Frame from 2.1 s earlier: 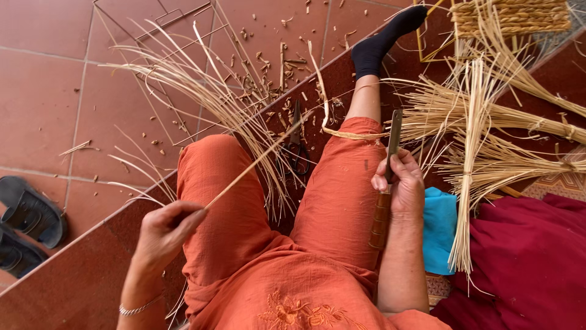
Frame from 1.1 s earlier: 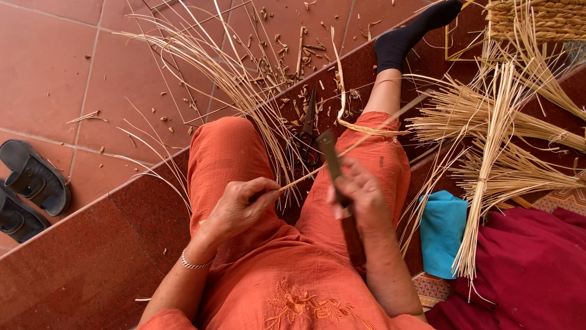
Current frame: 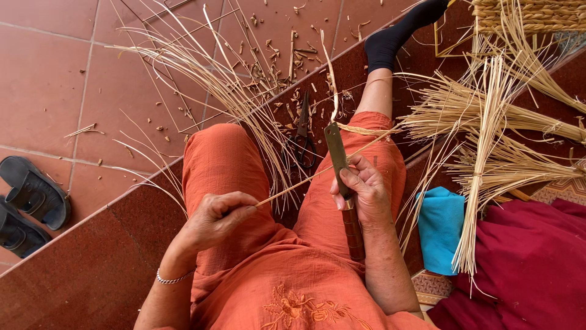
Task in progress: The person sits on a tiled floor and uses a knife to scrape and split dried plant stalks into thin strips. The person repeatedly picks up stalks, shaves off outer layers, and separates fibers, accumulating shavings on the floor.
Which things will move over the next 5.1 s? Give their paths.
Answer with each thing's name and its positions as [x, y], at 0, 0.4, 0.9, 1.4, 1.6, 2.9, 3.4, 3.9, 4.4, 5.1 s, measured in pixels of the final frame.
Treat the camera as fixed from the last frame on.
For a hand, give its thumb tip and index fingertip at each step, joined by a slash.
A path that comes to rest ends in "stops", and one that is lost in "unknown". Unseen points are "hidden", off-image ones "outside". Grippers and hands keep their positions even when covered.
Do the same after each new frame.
knife with wooden handle: [346, 194] [356, 187] [316, 208] [309, 213] [317, 208] [322, 204] [337, 194] [316, 208] [334, 196] [358, 184]
long pale plant strip: [293, 187] [276, 191] [275, 190] [299, 178] [296, 188] [298, 187] [291, 188] [287, 193] [289, 190] [273, 193]
left hand: [254, 211]/[258, 207] [241, 212]/[245, 209] [256, 205]/[261, 200] [280, 201]/[282, 195] [281, 205]/[282, 200] [282, 202]/[287, 194] [261, 208]/[267, 201] [281, 204]/[283, 196] [264, 208]/[271, 202] [239, 214]/[245, 206]
right hand: [346, 170]/[343, 163] [357, 164]/[354, 156] [311, 188]/[303, 178] [301, 194]/[296, 186] [310, 188]/[305, 181] [316, 182]/[313, 177] [335, 171]/[333, 166] [309, 188]/[306, 181] [330, 175]/[327, 172] [360, 161]/[360, 156]

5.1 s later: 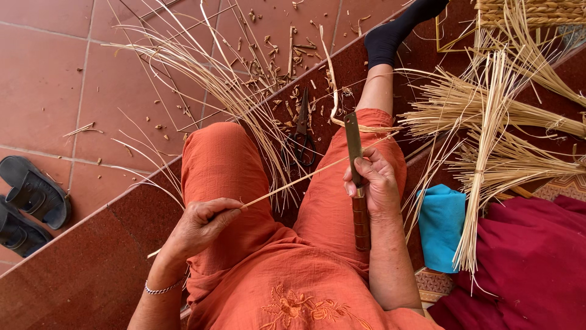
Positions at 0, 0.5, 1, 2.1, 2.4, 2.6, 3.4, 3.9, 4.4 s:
knife with wooden handle: [358, 182] [368, 179] [348, 192] [315, 197] [315, 200] [312, 201] [330, 193] [346, 187] [379, 173]
long pale plant strip: [273, 192] [247, 195] [244, 190] [242, 191] [237, 190] [247, 194] [228, 220] [224, 222] [207, 220]
left hand: [238, 214]/[244, 206] [210, 214]/[216, 205] [231, 206]/[236, 200] [235, 196]/[249, 181] [256, 189]/[255, 178] [273, 186]/[272, 179] [265, 204]/[269, 198] [249, 214]/[253, 210] [224, 213]/[229, 206]
right hand: [360, 159]/[360, 155] [375, 155]/[372, 149] [348, 171]/[338, 158] [306, 174]/[295, 159] [306, 176]/[293, 160] [303, 180]/[290, 165] [326, 169]/[322, 167] [346, 163]/[345, 159] [386, 147]/[381, 140]

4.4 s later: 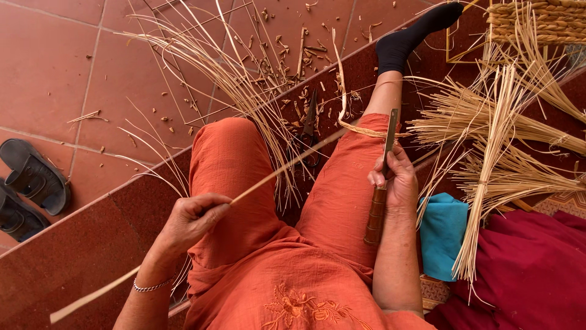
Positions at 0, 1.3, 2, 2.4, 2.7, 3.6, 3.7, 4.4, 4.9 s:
knife with wooden handle: [383, 178] [384, 162] [373, 168] [368, 171] stops
long pale plant strip: [211, 214] [182, 204] [184, 202] hidden hidden hidden hidden hidden hidden
left hand: [227, 209]/[233, 202] [181, 183]/[180, 183] [167, 142]/[166, 138] [261, 102]/[266, 99] [257, 130]/[259, 112] [235, 89]/[216, 71] [241, 105]/[217, 83] [261, 132]/[262, 132] [270, 121]/[272, 126]
right hand: [391, 153]/[387, 146] [380, 125]/[370, 117] [372, 134]/[361, 120] [368, 137]/[359, 121] [368, 137]/[358, 121] stops

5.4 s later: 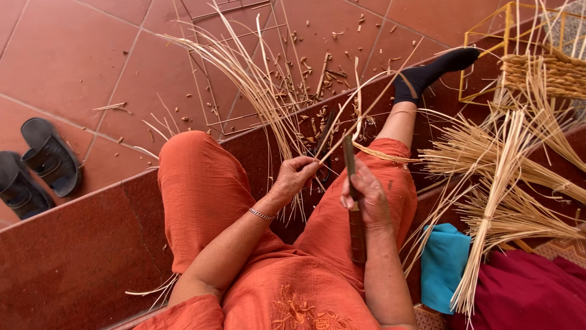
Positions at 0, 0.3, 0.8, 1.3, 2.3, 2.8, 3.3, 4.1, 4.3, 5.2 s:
knife with wooden handle: [353, 201] [347, 199] [352, 195] [351, 197] [349, 198] [346, 199] [350, 198] [356, 182] [335, 200] [336, 213]
curved pale plant strip: [371, 105] [368, 90] [360, 94] [363, 103] [366, 144] [364, 137] [368, 114] [387, 118] [352, 151] [321, 191]
thin straight plant fiber: [375, 99] [372, 125] [359, 118] stops
left hand: [323, 159]/[328, 160] [329, 166]/[333, 168] [320, 156]/[323, 146] [319, 150]/[320, 149] [327, 154]/[327, 162] [319, 142]/[321, 150] [316, 143]/[321, 148] [329, 177]/[331, 174] [304, 180]/[306, 176] [284, 216]/[288, 208]
right hand: [355, 174]/[347, 152] [345, 169]/[337, 151] [347, 161]/[342, 147] [347, 164]/[342, 148] [346, 167]/[340, 147] [340, 168]/[333, 150] [345, 165]/[338, 146] [365, 157]/[367, 132] [333, 176]/[329, 158] [337, 191]/[332, 187]

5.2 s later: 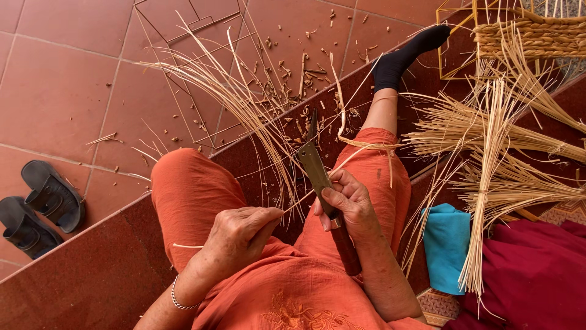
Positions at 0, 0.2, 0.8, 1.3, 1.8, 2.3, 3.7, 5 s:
knife with wooden handle: [331, 210] [330, 209] [339, 203] [342, 200] [315, 219] [324, 214] [378, 193] [313, 220]
curved pale plant strip: [311, 192] [307, 195] [285, 208] [270, 212] [268, 206] [268, 212] [230, 213] [235, 222]
left hand: [278, 222]/[280, 213] [273, 230]/[275, 218] [254, 234]/[259, 225] [260, 226]/[261, 213] [296, 200]/[299, 193] [296, 205]/[298, 201] [251, 204]/[255, 199] [291, 204]/[294, 198]
right hand: [328, 189]/[323, 186] [329, 188]/[325, 184] [337, 180]/[335, 177] [339, 177]/[338, 172] [309, 199]/[304, 187] [320, 193]/[315, 189] [383, 166]/[373, 162] [306, 200]/[303, 194]

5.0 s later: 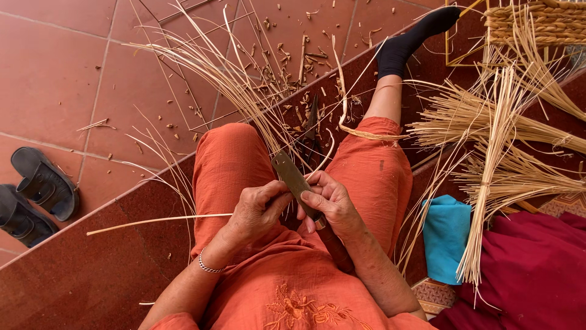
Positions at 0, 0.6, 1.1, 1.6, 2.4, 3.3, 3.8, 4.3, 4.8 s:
knife with wooden handle: [313, 213] [331, 203] [348, 195] [367, 186] [332, 211] [335, 203] stops
curved pale plant strip: [233, 215] [238, 218] [253, 218] [249, 218] [230, 205] [223, 214] [220, 216] stops
left hand: [291, 196]/[293, 190] [280, 206]/[282, 205] [260, 215]/[265, 214] [252, 220]/[258, 218] [257, 200]/[257, 195] [275, 204]/[278, 196] [273, 212]/[276, 203] stops
right hand: [307, 192]/[303, 186] [329, 181]/[327, 180] [349, 173]/[346, 169] [373, 161]/[368, 158] [328, 186]/[312, 166] [330, 176]/[327, 150] [330, 171]/[326, 144] stops

